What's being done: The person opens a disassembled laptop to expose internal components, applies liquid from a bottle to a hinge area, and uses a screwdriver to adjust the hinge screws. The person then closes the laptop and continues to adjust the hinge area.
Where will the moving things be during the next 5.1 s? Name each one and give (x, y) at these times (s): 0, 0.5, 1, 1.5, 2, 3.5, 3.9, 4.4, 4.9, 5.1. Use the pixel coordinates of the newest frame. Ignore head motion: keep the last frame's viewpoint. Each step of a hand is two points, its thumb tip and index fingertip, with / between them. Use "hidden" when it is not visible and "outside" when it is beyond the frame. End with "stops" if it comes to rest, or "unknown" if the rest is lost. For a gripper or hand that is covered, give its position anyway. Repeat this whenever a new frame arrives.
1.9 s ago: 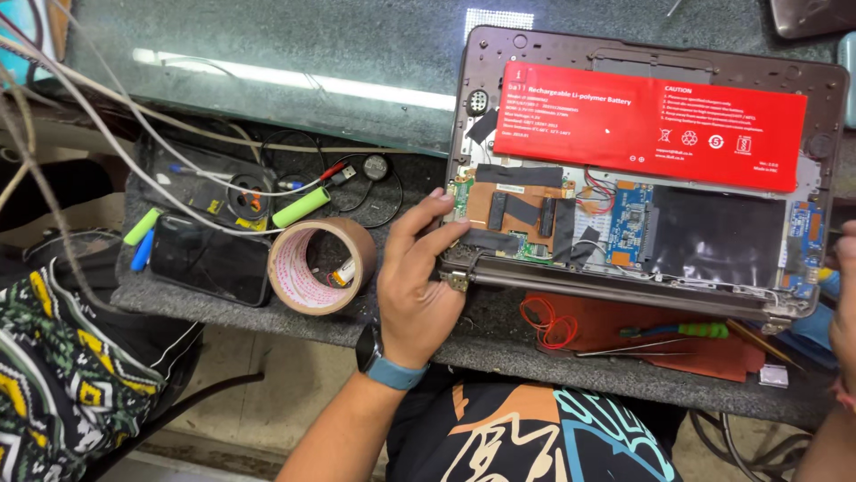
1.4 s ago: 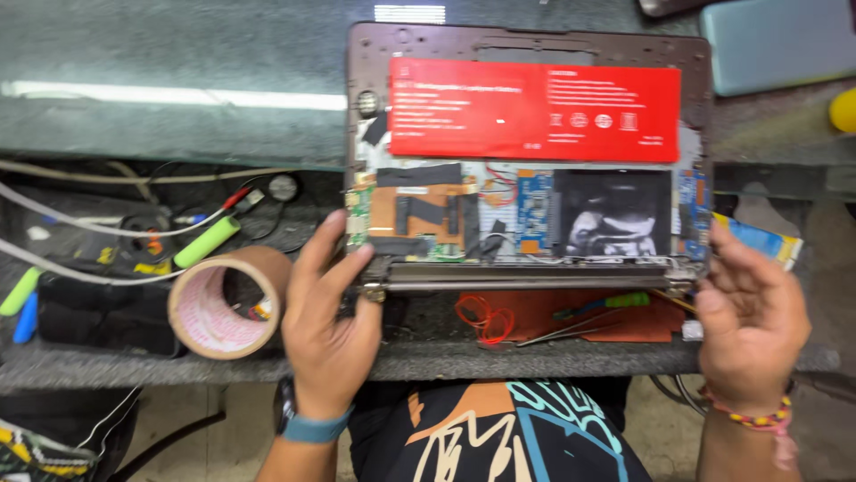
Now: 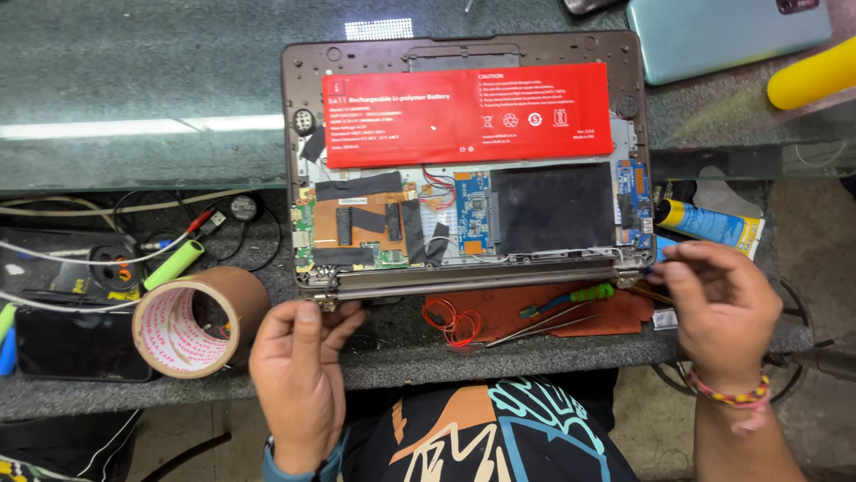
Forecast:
opened laptop with red battery: (468, 163) (434, 147) (429, 149) (435, 148) (440, 144) (434, 146) (438, 145) stops
left hand: (309, 307)/(315, 296) (269, 287)/(293, 277) (326, 297)/(348, 274) (404, 292)/(362, 261) (340, 283)/(263, 240) (308, 290)/(258, 242) (275, 281)/(258, 243) (303, 315)/(233, 286) (358, 329)/(299, 303) (364, 323)/(321, 303)
right hand: (674, 263)/(684, 251) (635, 239)/(631, 216) (618, 258)/(631, 231) (614, 261)/(630, 230) (574, 261)/(625, 187) (632, 241)/(628, 186) (637, 239)/(636, 192) (650, 234)/(664, 200) outside outside

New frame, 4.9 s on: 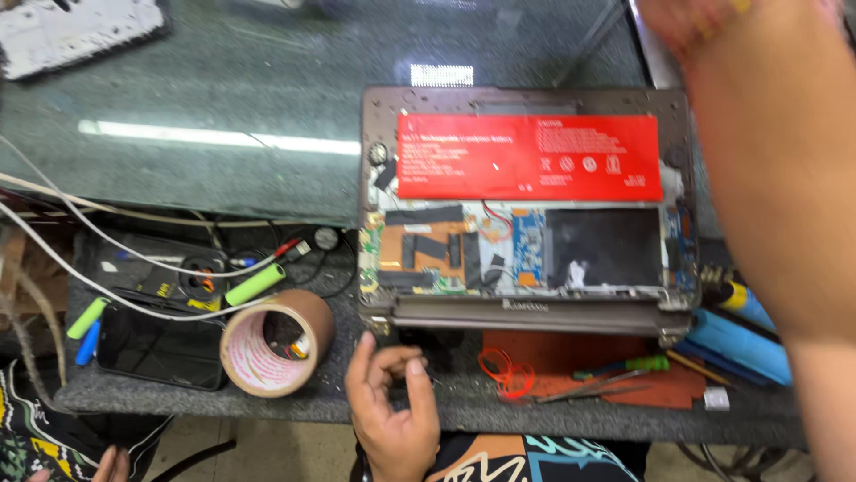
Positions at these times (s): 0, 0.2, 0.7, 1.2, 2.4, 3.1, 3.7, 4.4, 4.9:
amber bottle: hidden hidden hidden (824, 327) (805, 319) (796, 309) (785, 306) (800, 311) (512, 282)
left hand: (417, 366)/(367, 336) (421, 360)/(385, 337) (421, 359)/(411, 343) (435, 364)/(432, 351) (441, 371)/(436, 361) (442, 370)/(439, 359) (443, 370)/(440, 359) (433, 366)/(429, 352) (390, 341)/(397, 322)
right hand: (613, 29)/(619, 22) (589, 16)/(599, 1) (648, 39)/(661, 0) (819, 342)/(847, 315) (823, 342)/(804, 337) (813, 333)/(797, 318) (813, 331)/(782, 312) (775, 330)/(836, 311) (556, 290)/(512, 279)

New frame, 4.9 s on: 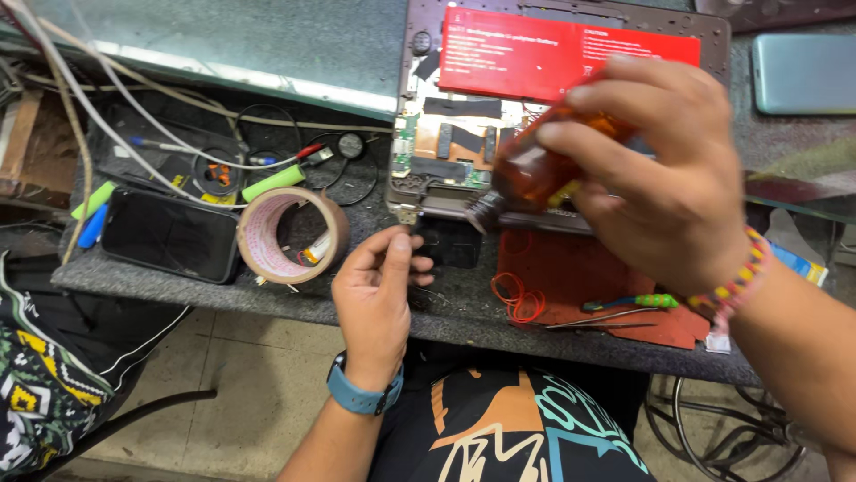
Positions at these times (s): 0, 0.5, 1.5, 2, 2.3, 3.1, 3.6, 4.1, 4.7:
amber bottle: (548, 154) (455, 134) (441, 127) (443, 120) (442, 121) (440, 120) (430, 123) (428, 123) (667, 177)
left hand: (403, 242)/(409, 229) (398, 232)/(411, 222) (401, 234)/(415, 220) (400, 233)/(414, 218) (401, 233)/(412, 217) (401, 235)/(415, 219) (401, 234)/(415, 217) (400, 233)/(414, 216) (391, 219)/(415, 218)
right hand: (587, 174)/(556, 135) (484, 138)/(440, 128) (465, 126)/(427, 126) (468, 123)/(432, 127) (470, 126)/(433, 126) (472, 125)/(429, 127) (458, 130)/(423, 130) (458, 127)/(417, 128) (611, 228)/(642, 141)

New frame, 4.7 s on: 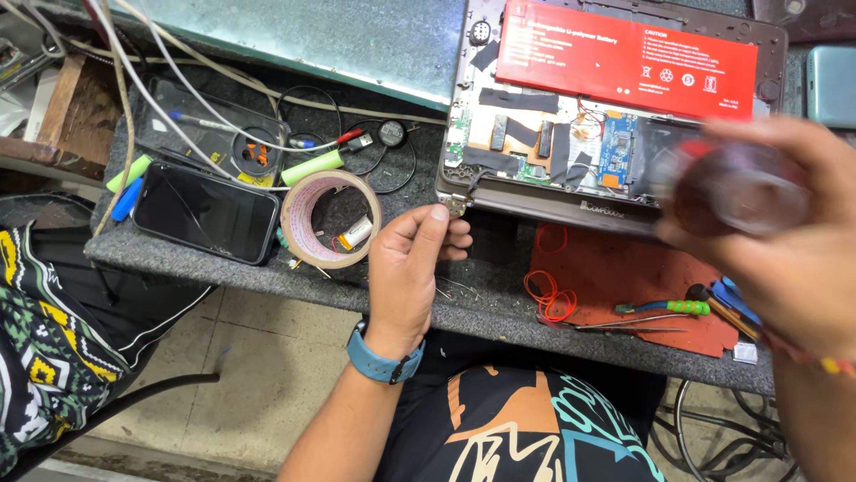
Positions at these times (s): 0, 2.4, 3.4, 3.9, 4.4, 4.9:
left hand: (437, 214)/(458, 214) (435, 211)/(434, 212) (699, 260)/(724, 229) stops
right hand: (670, 237)/(711, 152) (825, 41)/(851, 9) (720, 269)/(740, 252) (722, 271)/(740, 253) (728, 279)/(751, 246) (720, 268)/(738, 248)

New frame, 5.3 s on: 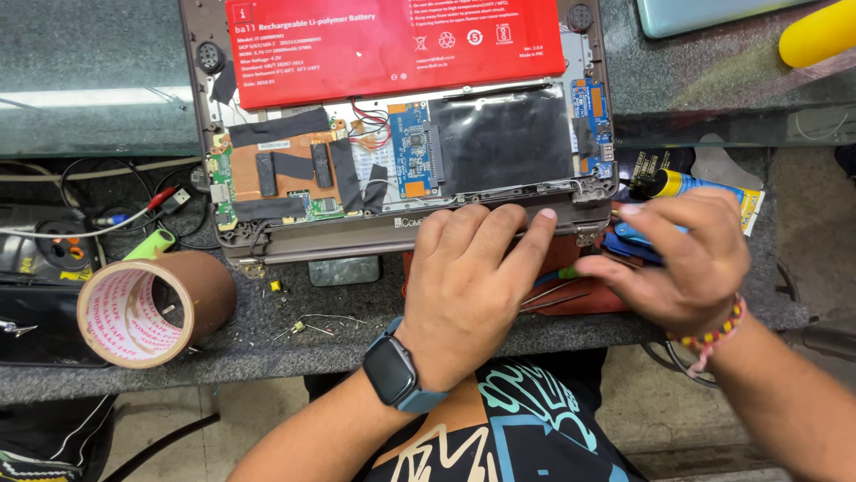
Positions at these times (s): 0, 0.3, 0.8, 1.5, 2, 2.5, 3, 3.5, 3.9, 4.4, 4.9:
opened laptop with red battery: (401, 104) (394, 97) (394, 97) (394, 97) (394, 97) (394, 97) (394, 97) (394, 97) (394, 97) (394, 97) (390, 83)
green and blue toothbrush: (558, 274) (558, 274) (548, 277) (614, 305) (659, 295) (628, 308) (641, 292) stops
metal tweezers: (546, 300) (546, 300) (546, 300) (546, 300) (546, 300) (546, 300) (522, 296) stops
left hand: (528, 257)/(547, 210) (516, 285)/(537, 241) (468, 341)/(481, 317) (493, 345)/(515, 317) (502, 345)/(510, 327) (499, 349)/(454, 351) (506, 358)/(459, 356) (475, 338)/(460, 328) (402, 325)/(389, 316) (363, 299)/(343, 278) (401, 253)/(406, 206)
right hand: (581, 262)/(630, 216) (595, 269)/(610, 248) (574, 292)/(571, 265) (615, 318)/(618, 291) (637, 272)/(641, 253) (604, 290)/(614, 276) (578, 310)/(581, 286) (597, 271)/(620, 252) (602, 251)/(620, 246) (588, 259)/(606, 243) (563, 260)/(593, 209)

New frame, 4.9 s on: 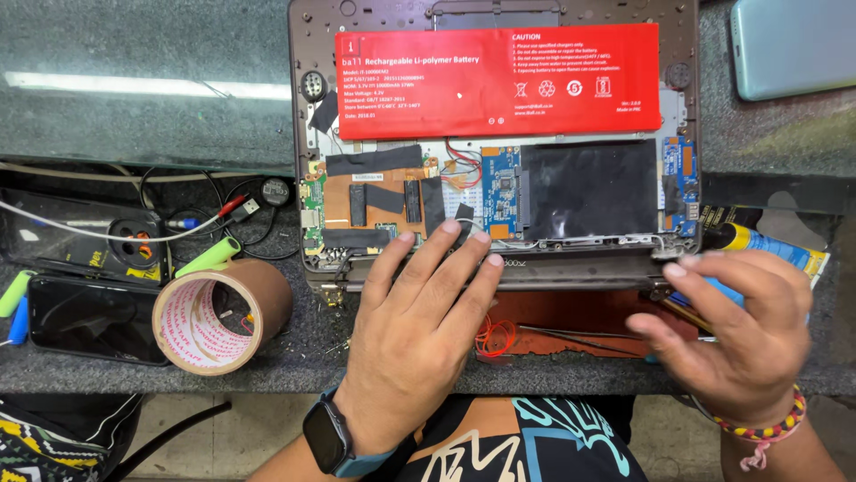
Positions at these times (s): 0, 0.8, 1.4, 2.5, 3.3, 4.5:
opened laptop with red battery: (498, 142) (500, 135) (497, 132) (504, 139) (498, 143) (531, 320)
left hand: (482, 302)/(494, 258) (472, 297)/(490, 262) (501, 290)/(528, 227) (473, 311)/(494, 270) (351, 279)/(375, 232) (315, 283)/(273, 182)
right hand: (630, 316)/(672, 272) (603, 284)/(637, 261) (566, 302)/(603, 204) (728, 298)/(737, 288) (686, 231)/(659, 205) (735, 275)/(714, 243)

